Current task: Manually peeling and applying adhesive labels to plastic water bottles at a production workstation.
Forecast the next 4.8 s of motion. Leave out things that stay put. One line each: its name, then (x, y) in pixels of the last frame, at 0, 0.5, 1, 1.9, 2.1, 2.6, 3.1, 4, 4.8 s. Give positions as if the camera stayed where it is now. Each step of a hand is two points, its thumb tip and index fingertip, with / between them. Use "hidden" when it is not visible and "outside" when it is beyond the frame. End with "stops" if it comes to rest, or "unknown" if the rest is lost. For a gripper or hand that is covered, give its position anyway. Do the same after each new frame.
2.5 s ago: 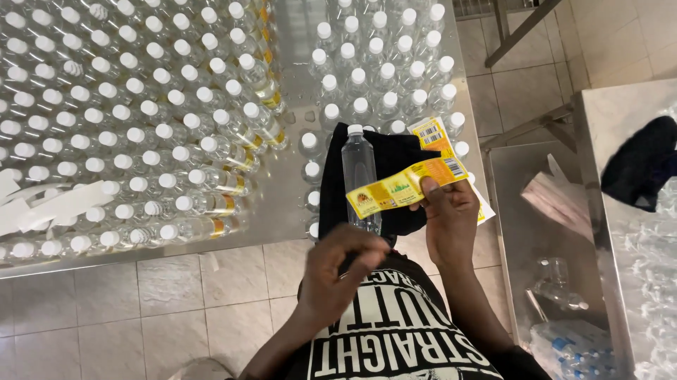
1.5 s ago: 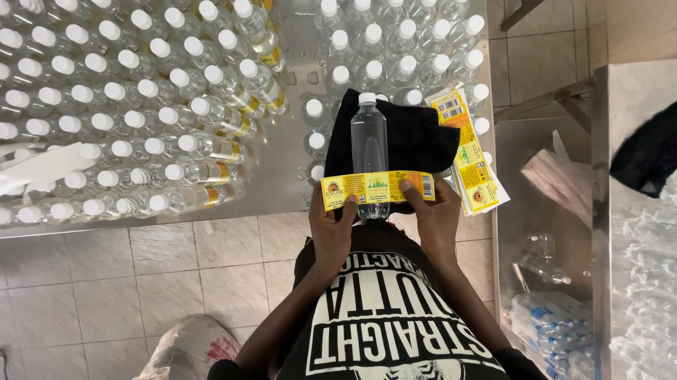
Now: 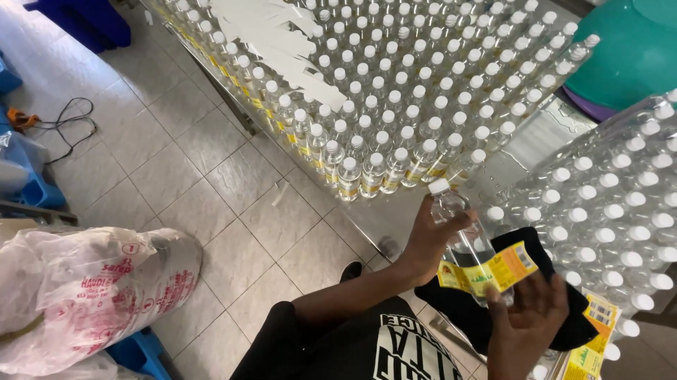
clear plastic bottle with white cap: (465, 243) (473, 244) (499, 266) (429, 231) (415, 223) (435, 179) (443, 172) hidden hidden
yellow adhesive label: (487, 274) (471, 288) (441, 237) (403, 229) (396, 224) hidden hidden hidden hidden
clear plastic bottle with white cap: hidden hidden hidden hidden hidden hidden hidden (565, 158) (574, 308)
left hand: (474, 221)/(459, 201) (492, 245)/(483, 211) (508, 299)/(530, 235) (410, 255)/(419, 219) (404, 248)/(409, 215) (386, 245)/(386, 225) (430, 231)/(436, 229) (566, 156)/(575, 150) (604, 262)/(613, 232)
right hand: (493, 294)/(554, 279) (465, 285)/(511, 259) (478, 285)/(528, 278) (419, 239)/(459, 212) (418, 226)/(441, 197) (431, 182)/(441, 166) (443, 195)/(464, 172) outside (536, 302)/(563, 292)

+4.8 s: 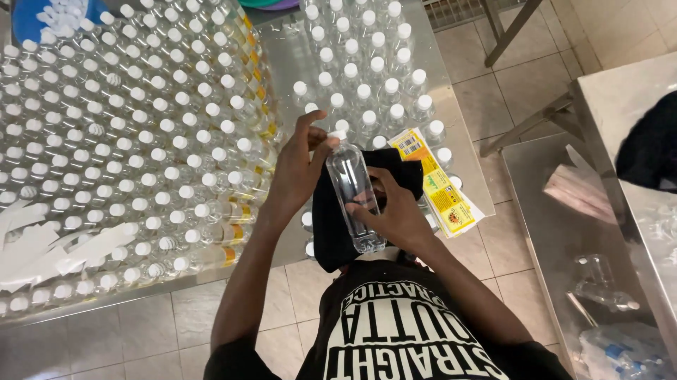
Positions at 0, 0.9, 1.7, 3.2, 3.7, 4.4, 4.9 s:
yellow adhesive label: hidden (436, 179) (436, 179) (425, 172) (446, 180) (407, 198) (399, 216)
white label backing strip: hidden hidden hidden hidden hidden (410, 197) (401, 216)
left hand: (335, 142)/(322, 113) (325, 217)/(314, 200) (327, 242)/(308, 227) (314, 230)/(309, 216) (360, 224)/(361, 208) (382, 197)/(383, 183) (388, 200)/(398, 189)
right hand: (350, 205)/(366, 168) (400, 220)/(411, 203) (390, 193)/(402, 185) (425, 201)/(442, 182) (458, 196)/(456, 192) (392, 206)/(411, 177) (399, 216)/(407, 198)

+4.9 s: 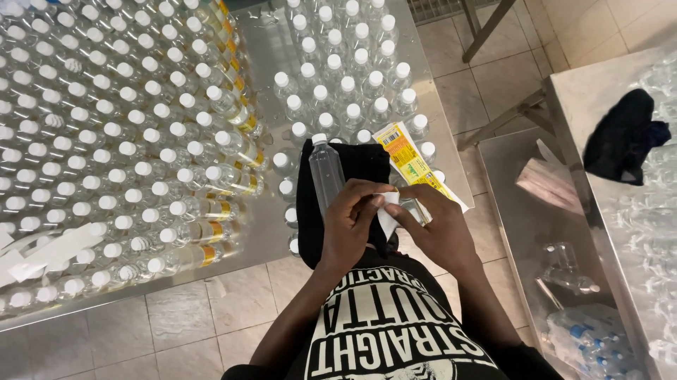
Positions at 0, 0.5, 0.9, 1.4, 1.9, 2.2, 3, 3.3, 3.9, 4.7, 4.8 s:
yellow adhesive label: (389, 211) (398, 211) (352, 190) (405, 185) (353, 205) (319, 211) (371, 167) (349, 173) (313, 217) (340, 209) (337, 207)
white label backing strip: (389, 211) (399, 211) (357, 187) (409, 180) (357, 206) (332, 212) (54, 245) (62, 251) stops
left hand: (378, 195)/(388, 184) (375, 196)/(384, 183) (327, 181)/(316, 160) (362, 215)/(365, 201) (352, 227)/(341, 187) (303, 215)/(314, 200) outside outside (293, 218)/(302, 207) (317, 210)/(322, 201) (314, 209)/(318, 202)
right hand: (388, 211)/(396, 193) (414, 194)/(416, 192) (433, 210)/(429, 195) (445, 178)/(440, 172) (362, 211)/(359, 206) (327, 222)/(324, 217) (390, 182)/(395, 162) (384, 182)/(386, 172) (365, 250)/(348, 258) (422, 208)/(417, 176) (406, 213)/(398, 187)

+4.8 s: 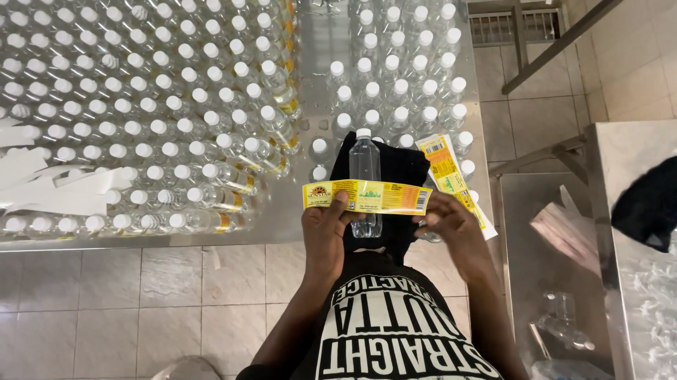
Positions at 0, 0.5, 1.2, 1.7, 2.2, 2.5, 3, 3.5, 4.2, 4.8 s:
clear plastic bottle with white cap: (365, 180) (365, 180) (365, 180) (367, 179) (359, 180) (329, 180) (351, 194) (405, 188) (349, 221) (252, 195)
yellow adhesive label: (366, 197) (373, 208) (370, 209) (371, 202) (392, 217) (372, 191) (386, 226) (366, 211) (310, 230) (245, 213)
left hand: (344, 194)/(347, 189) (351, 202)/(344, 192) (349, 207)/(344, 195) (354, 203)/(351, 194) (329, 192)/(322, 149) (325, 164)/(312, 148) (369, 197)/(343, 161) (394, 233)/(346, 176) (337, 225)/(310, 200) (274, 240)/(247, 222)
right hand: (431, 218)/(427, 192) (398, 204)/(399, 206) (387, 206)/(396, 204) (372, 208)/(402, 188) (394, 243)/(434, 170) (389, 217)/(428, 189) (362, 242)/(386, 182) (380, 210)/(423, 176) (317, 260)/(330, 202) (251, 206)/(248, 172)

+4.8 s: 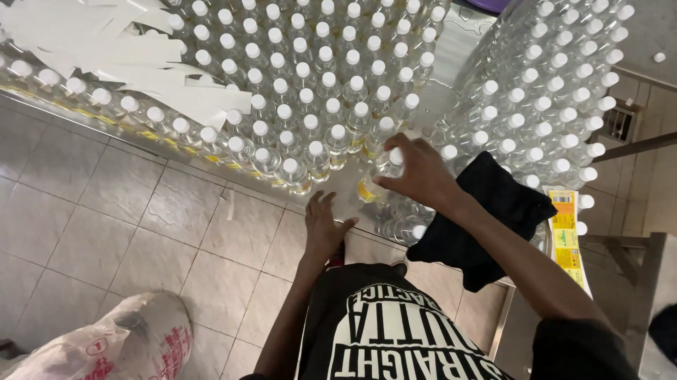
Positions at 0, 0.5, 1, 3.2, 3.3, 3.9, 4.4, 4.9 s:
clear plastic bottle with white cap: (379, 175) (362, 148) hidden hidden hidden hidden hidden hidden
clear plastic bottle with white cap: hidden hidden hidden outside outside (520, 201) (477, 211) (493, 218)
left hand: (359, 223)/(337, 195) (357, 231)/(344, 212) (366, 176)/(399, 168) outside outside (565, 157)/(591, 144) (512, 163)/(514, 146) (495, 226)/(501, 218)
right hand: (378, 186)/(389, 153) (356, 161)/(359, 137) (363, 243)/(369, 191) (566, 348)/(552, 332) (593, 319)/(590, 306) (515, 208)/(556, 190) (477, 204)/(505, 192) (538, 269)/(557, 255)

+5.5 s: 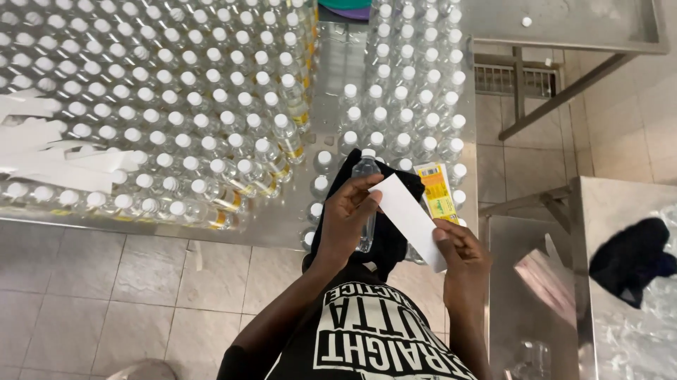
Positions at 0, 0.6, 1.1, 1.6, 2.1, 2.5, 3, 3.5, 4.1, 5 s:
yellow adhesive label: (409, 220) (372, 219) (345, 205) (339, 215) (289, 224) (245, 258) (252, 241) (219, 232) (293, 181) (250, 211)
white label backing strip: (409, 220) (354, 234) (321, 222) (313, 232) (252, 246) (185, 286) (197, 270) (157, 268) (51, 199) (19, 182)
left hand: (378, 194)/(380, 178) (349, 210)/(351, 198) (294, 212)/(287, 194) (306, 241)/(287, 202) (240, 230)/(243, 215) (214, 254)/(191, 226) (211, 289)/(217, 234) (166, 258)/(200, 227) (21, 200)/(53, 171) (197, 218)/(236, 206)
right hand: (434, 233)/(437, 222) (364, 208)/(366, 190) (372, 207)/(373, 203) (347, 218)/(347, 218) (313, 249)/(310, 247) (259, 235)/(257, 221) (246, 230)/(246, 228) (207, 249)/(204, 246) (324, 186)/(317, 184) (261, 256)/(244, 258)

